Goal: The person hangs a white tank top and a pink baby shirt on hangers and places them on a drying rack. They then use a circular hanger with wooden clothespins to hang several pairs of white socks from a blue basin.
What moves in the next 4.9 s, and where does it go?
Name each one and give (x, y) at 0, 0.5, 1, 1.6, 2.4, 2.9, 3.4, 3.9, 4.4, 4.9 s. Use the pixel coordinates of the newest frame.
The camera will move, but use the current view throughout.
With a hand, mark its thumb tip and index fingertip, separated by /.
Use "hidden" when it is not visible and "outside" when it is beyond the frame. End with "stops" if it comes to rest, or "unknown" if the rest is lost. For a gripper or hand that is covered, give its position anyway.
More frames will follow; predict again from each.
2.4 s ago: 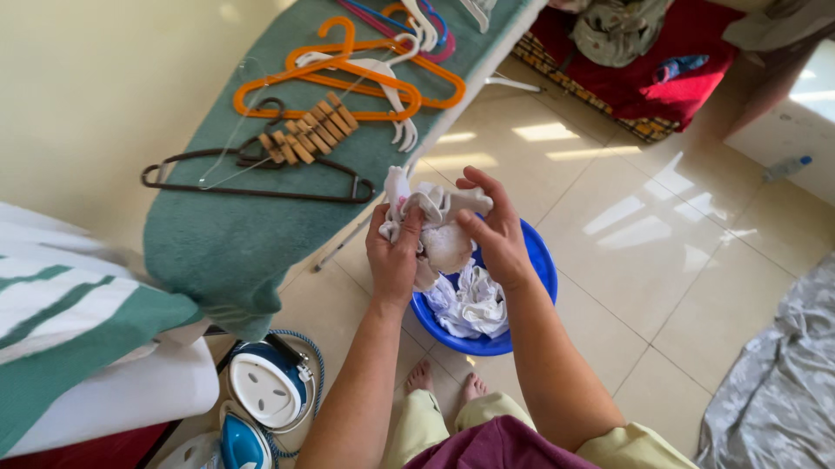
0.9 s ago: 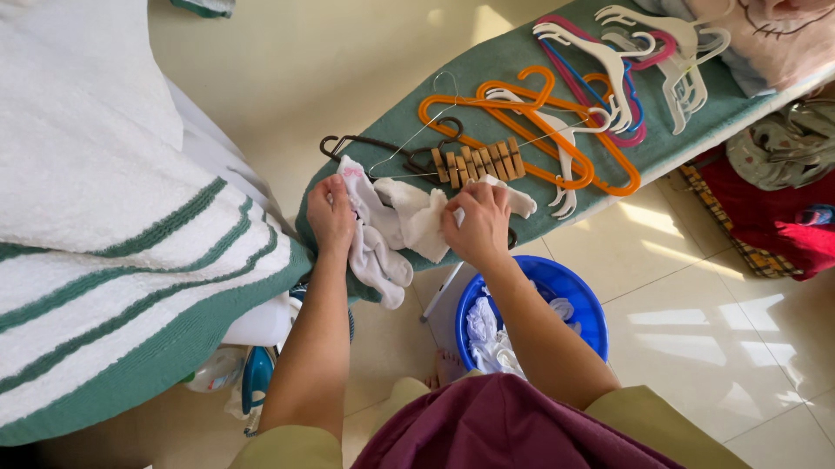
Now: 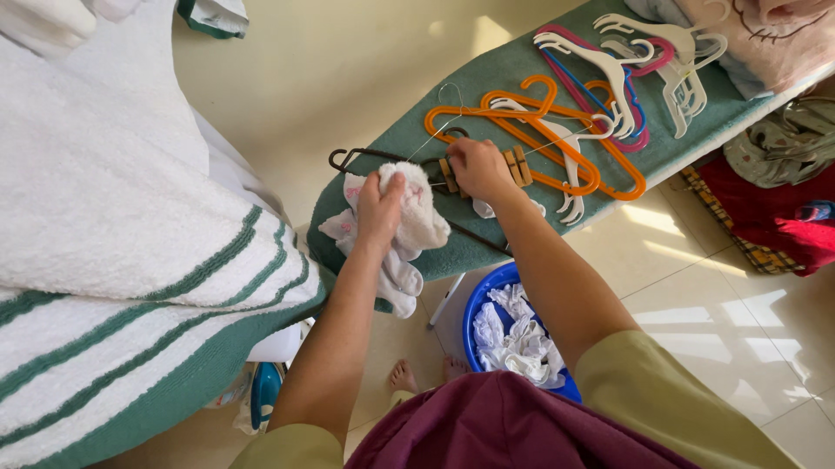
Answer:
wire hanger with wooden clothespins: (485, 150) (489, 156) (506, 146) (512, 131) (506, 130) (513, 127) (520, 131) (497, 148) (496, 147) (481, 152)
fluffy cream sock: (417, 208) (419, 207) (424, 211) (435, 228) (430, 242) (426, 243) (426, 239) (409, 271) stops
white sock with pink bow: (357, 193) (357, 193) (357, 193) (357, 193) (357, 193) (357, 193) (366, 205) (374, 215) (399, 178) (460, 253)
left hand: (400, 176)/(399, 176) (400, 191)/(393, 186) (410, 185)/(408, 174) (413, 178)/(415, 163) (426, 195)/(424, 186) (423, 194)/(419, 188) (384, 182)/(378, 174) (364, 180)/(347, 163) (387, 152)/(379, 151) (458, 207)/(452, 194)
right hand: (450, 165)/(448, 150) (457, 197)/(437, 166) (440, 177)/(431, 166) (436, 165)/(428, 159) (431, 154)/(419, 142) (430, 143)/(433, 140) (433, 149)/(432, 147) (484, 177)/(469, 152) (475, 176)/(476, 159) (464, 167)/(462, 158)

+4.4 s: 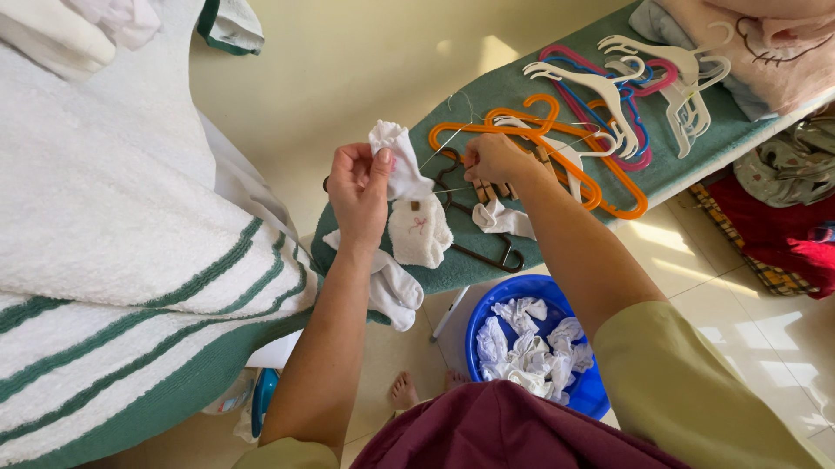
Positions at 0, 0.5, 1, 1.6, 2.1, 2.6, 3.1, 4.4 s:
wire hanger with wooden clothespins: (489, 156) (476, 160) (474, 168) (474, 163) (475, 157) (476, 157) (477, 156) (473, 150)
white sock with pink bow: (399, 162) (458, 248) (455, 253) (456, 250) (459, 245) (449, 242) (449, 260) (449, 260)
small white sock: (502, 220) (502, 220) (502, 220) (502, 220) (502, 220) (502, 220) (497, 214) (460, 236)
left hand: (387, 152)/(379, 152) (455, 210)/(449, 198) (449, 210)/(446, 203) (437, 200)/(433, 194) (392, 193)/(379, 188) (389, 194)/(381, 187) (474, 219)/(464, 215) (444, 206)/(443, 204)
right hand: (470, 181)/(470, 165) (459, 171)/(458, 163) (455, 159)/(454, 155) (454, 168)/(452, 164) (450, 158)/(448, 156) (448, 176)/(449, 163) (462, 194)/(459, 172) (473, 190)/(460, 178)

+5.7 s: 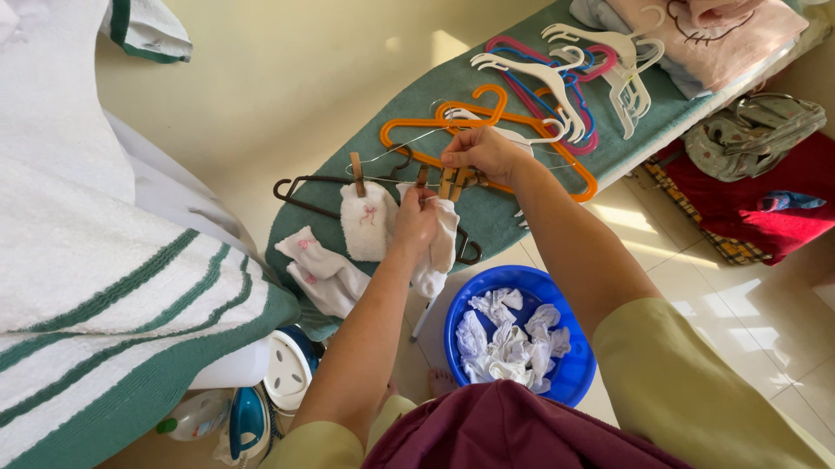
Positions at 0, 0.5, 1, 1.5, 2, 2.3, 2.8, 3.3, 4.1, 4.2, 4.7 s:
wire hanger with wooden clothespins: (454, 154) (451, 157) (434, 144) (437, 146) (436, 149) (440, 149) (442, 150) (437, 149) (436, 150) (437, 148) (428, 146)
small white sock: (445, 234) (448, 227) (437, 215) stops
white sock with pink bow: (317, 258) (317, 258) (341, 277) (341, 268) (333, 240) (393, 244) (431, 241) (432, 242) (435, 246) (435, 245) (426, 236)
white sock with pink bow: (324, 287) (324, 287) (324, 287) (324, 287) (324, 287) (324, 287) (324, 287) (324, 287) (324, 287) (324, 287) (303, 315)
left hand: (432, 199)/(432, 196) (433, 197)/(426, 191) (313, 209)/(311, 201) (309, 229)/(298, 215) (329, 196)/(315, 168) (390, 198)/(379, 192) (405, 185)/(409, 194) (410, 204)/(395, 195) (411, 200)/(389, 193) (406, 197)/(388, 190) (321, 249)/(314, 223)
right hand: (443, 160)/(444, 157) (438, 160)/(439, 154) (397, 163)/(401, 147) (401, 170)/(400, 143) (402, 160)/(404, 152) (406, 159)/(409, 153) (407, 159)/(410, 155) (405, 155)/(410, 156) (408, 163)/(411, 159) (406, 163)/(408, 154) (414, 150)/(418, 144)

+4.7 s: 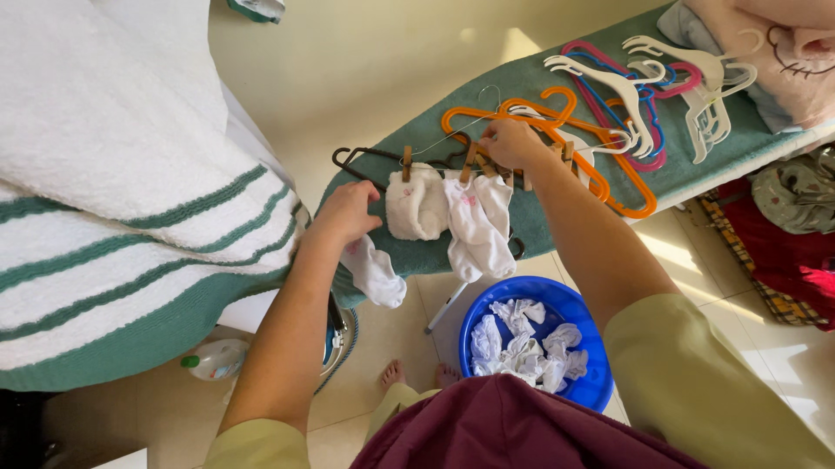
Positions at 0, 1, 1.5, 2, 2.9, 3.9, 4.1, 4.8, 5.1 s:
wire hanger with wooden clothespins: (493, 143) (495, 145) (499, 149) (499, 150) (500, 156) (495, 159) (497, 159) (501, 160) (493, 163)
white sock with pink bow: (370, 267) (379, 259) (486, 239) (492, 241) (497, 237) (490, 237) (493, 237) (456, 247) (430, 216)
left hand: (377, 222)/(375, 197) (392, 206)/(391, 202) (483, 187)/(483, 181) (489, 211)/(482, 208) (488, 193)/(480, 193) (477, 184)/(467, 191) (486, 183)/(476, 185) (462, 206)/(468, 189) (481, 223)/(483, 195)
right hand: (479, 145)/(483, 141) (479, 151)/(484, 149) (486, 152)/(492, 153) (486, 154)/(492, 155) (490, 154)/(497, 160) (486, 160)/(495, 163) (485, 171)/(490, 160) (514, 183)/(502, 158) (504, 183)/(498, 155)

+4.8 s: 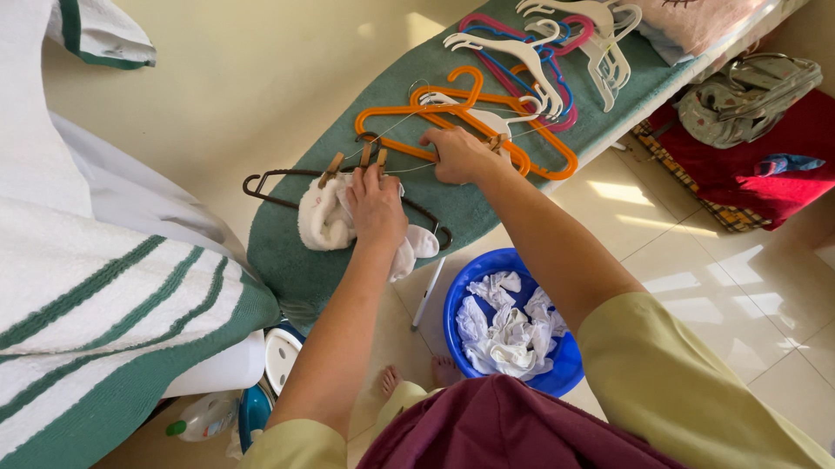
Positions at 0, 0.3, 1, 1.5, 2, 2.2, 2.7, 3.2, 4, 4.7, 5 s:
white sock with pink bow: (402, 245) (368, 220) (368, 220) (368, 220) hidden hidden hidden hidden hidden hidden hidden
white baby garment: (485, 339) (485, 339) (485, 339) (485, 339) (485, 339) (485, 339) (476, 332) (487, 331) (518, 292) (503, 278) (509, 279)
left hand: (397, 201)/(398, 182) (418, 215)/(412, 186) (521, 272)/(539, 251) (553, 305)/(582, 288) (486, 297)/(496, 283) (472, 308)/(480, 300) (460, 324)/(463, 319) (477, 297)/(473, 292) (510, 272)/(504, 273) (491, 255)/(485, 252) (503, 300)/(502, 283)
right hand: (442, 165)/(424, 141) (429, 169)/(415, 142) (538, 259)/(535, 235) (585, 305)/(588, 281) (540, 313)/(545, 296) (525, 318)/(530, 303) (498, 352)/(498, 338) (523, 340)/(522, 338) (521, 322)/(521, 318) (508, 329)/(510, 321) (520, 316)/(517, 309)

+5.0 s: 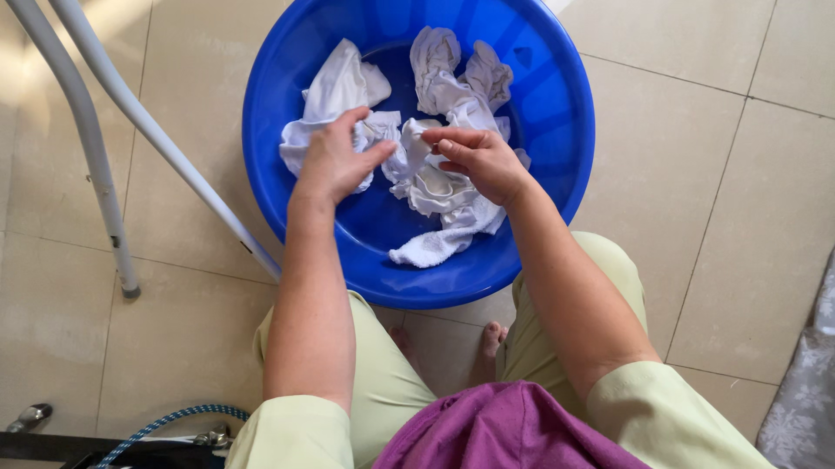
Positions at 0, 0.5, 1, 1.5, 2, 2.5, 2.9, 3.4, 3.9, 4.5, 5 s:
white baby garment: (326, 115) (347, 108) stops
bunch of white socks: (431, 172) (413, 153) (413, 177) (418, 183) (416, 189) (410, 182) (389, 140) (374, 133) (367, 134) (400, 176) (423, 196)
crumpled white sock: (463, 107) (463, 107) (463, 107) (463, 107) (463, 107) (463, 107) (463, 123) (415, 210) (434, 231) stops
left hand: (389, 149)/(363, 115) (381, 118)/(373, 104) (413, 152)/(412, 146) (416, 177)/(415, 168) (413, 192)/(408, 183) (419, 180)/(410, 163) (389, 125)/(374, 119) (370, 125)/(353, 120) (368, 126)/(350, 116) (399, 159)/(370, 128) (418, 193)/(381, 82)
right hand: (444, 145)/(430, 136) (438, 178)/(433, 178) (442, 220)/(444, 217) (459, 182)/(458, 181) (461, 217)/(459, 210) (434, 164)/(433, 160) (428, 176)/(427, 157) (394, 234)/(386, 231) (468, 190)/(467, 170) (431, 147)/(431, 139) (489, 142)/(474, 124)

